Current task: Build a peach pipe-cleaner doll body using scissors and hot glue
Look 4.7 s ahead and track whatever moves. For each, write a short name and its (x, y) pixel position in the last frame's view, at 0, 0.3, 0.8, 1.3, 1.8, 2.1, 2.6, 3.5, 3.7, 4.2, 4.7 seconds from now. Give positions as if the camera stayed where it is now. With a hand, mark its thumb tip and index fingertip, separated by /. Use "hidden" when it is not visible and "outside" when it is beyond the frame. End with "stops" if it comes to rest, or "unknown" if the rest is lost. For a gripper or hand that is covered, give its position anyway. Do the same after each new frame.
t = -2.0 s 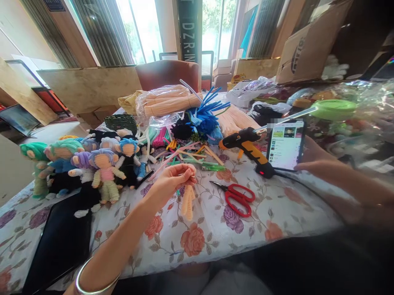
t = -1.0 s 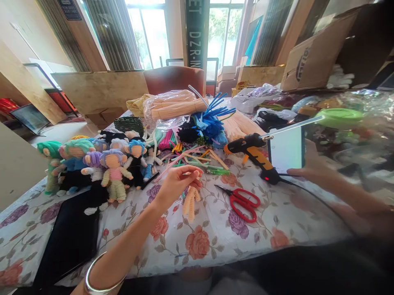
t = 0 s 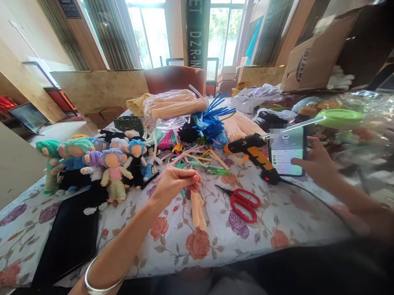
peach pipe-cleaner doll body: (196, 197) (196, 195) (194, 192) (192, 193) (192, 191) (192, 190) (192, 190) (192, 190) (193, 193) (194, 199) (194, 196)
left hand: (203, 179)/(201, 182) (201, 174)/(200, 177) (203, 173)/(199, 173) (199, 177)/(199, 179) (200, 173)/(201, 172) (200, 172)/(202, 170) (198, 171)/(201, 170) (199, 170)/(202, 172) (202, 172)/(201, 179) (203, 177)/(203, 183) (200, 171)/(201, 178)
right hand: (287, 160)/(297, 143) (286, 160)/(297, 142) (286, 159)/(298, 143) (286, 160)/(298, 143) (287, 153)/(297, 142) (287, 148)/(297, 141) (280, 147)/(294, 142) (292, 142)/(294, 144) (292, 142)/(294, 144) (284, 140)/(289, 144) (291, 140)/(293, 147)

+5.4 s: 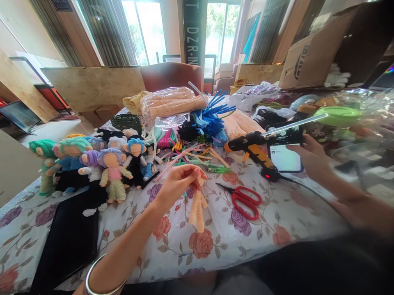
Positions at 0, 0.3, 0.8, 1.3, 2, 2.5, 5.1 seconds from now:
left hand: (205, 170)/(205, 177) (205, 170)/(205, 177) (205, 174)/(206, 181) (204, 173)/(203, 180) (200, 167)/(202, 173) (200, 168)/(203, 174) (197, 166)/(194, 167)
right hand: (284, 147)/(289, 138) (277, 152)/(287, 139) (288, 144)/(290, 139) (285, 147)/(291, 139) (279, 144)/(292, 142) (284, 143)/(292, 144) unknown

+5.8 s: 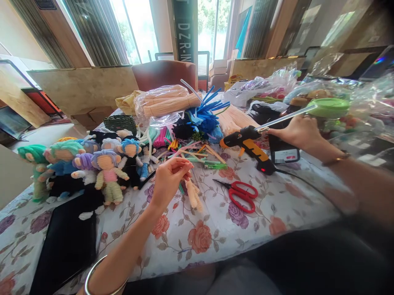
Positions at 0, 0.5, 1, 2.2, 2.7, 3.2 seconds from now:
peach pipe-cleaner doll body: (191, 189) (191, 190) (190, 190) (190, 191) (188, 184) (199, 178)
black smartphone: (284, 147) (284, 147) (285, 147) (285, 141) (285, 150) (285, 162)
left hand: (194, 163)/(190, 165) (194, 163)/(191, 166) (194, 164)/(191, 166) (193, 166)/(190, 169) (189, 167)/(190, 168) (199, 169)/(198, 170)
right hand: (263, 132)/(294, 120) (261, 130)/(296, 117) (262, 133)/(299, 111) (290, 159)/(286, 136) unknown

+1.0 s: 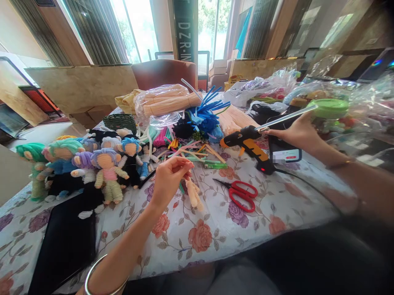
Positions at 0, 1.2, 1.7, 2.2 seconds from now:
peach pipe-cleaner doll body: (191, 189) (190, 190) (188, 183) (199, 177)
black smartphone: (285, 147) (285, 141) (285, 150) (285, 162)
left hand: (195, 163)/(191, 165) (194, 165)/(191, 168) (190, 167)/(191, 167) (199, 168)/(199, 169)
right hand: (263, 133)/(298, 112) (289, 159)/(286, 136) unknown

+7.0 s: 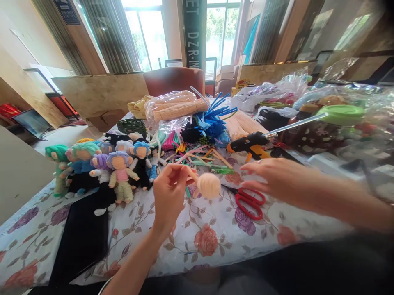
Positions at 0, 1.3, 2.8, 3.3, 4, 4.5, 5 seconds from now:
peach pipe-cleaner doll body: (207, 187) (221, 157) (222, 153) (223, 154) (225, 152) (220, 155) (217, 156)
left hand: (190, 166)/(190, 173) (204, 157)/(206, 162) (186, 152)/(188, 151) (174, 156)/(178, 156) unknown
right hand: (244, 185)/(244, 177) (212, 149)/(212, 156) (219, 144)/(216, 147) (221, 146)/(216, 145) (226, 145)/(219, 142) (220, 145)/(209, 147) (216, 150)/(204, 146)

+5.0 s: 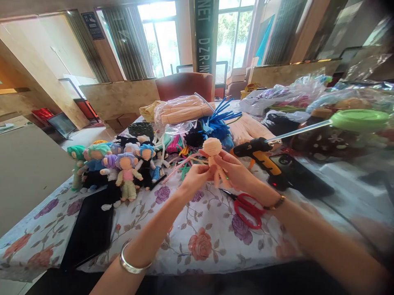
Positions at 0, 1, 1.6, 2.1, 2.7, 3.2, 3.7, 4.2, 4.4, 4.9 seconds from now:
peach pipe-cleaner doll body: (215, 161) (211, 159) (208, 157) (211, 159) (213, 161) (214, 163) (212, 160) (203, 159) (207, 161) (205, 169)
left hand: (223, 166)/(222, 175) (209, 158)/(222, 167) (210, 161)/(214, 173) (215, 165)/(218, 167) (217, 169)/(218, 173) (216, 173)/(218, 166) (215, 171)/(217, 163) unknown
right hand: (214, 155)/(203, 151) (214, 159)/(208, 164) (211, 158)/(205, 154) (217, 159)/(214, 140) (217, 162)/(217, 144) (215, 166)/(221, 146) (213, 163)/(216, 140) (208, 160)/(206, 165) (211, 157)/(210, 163) (210, 163)/(206, 162)

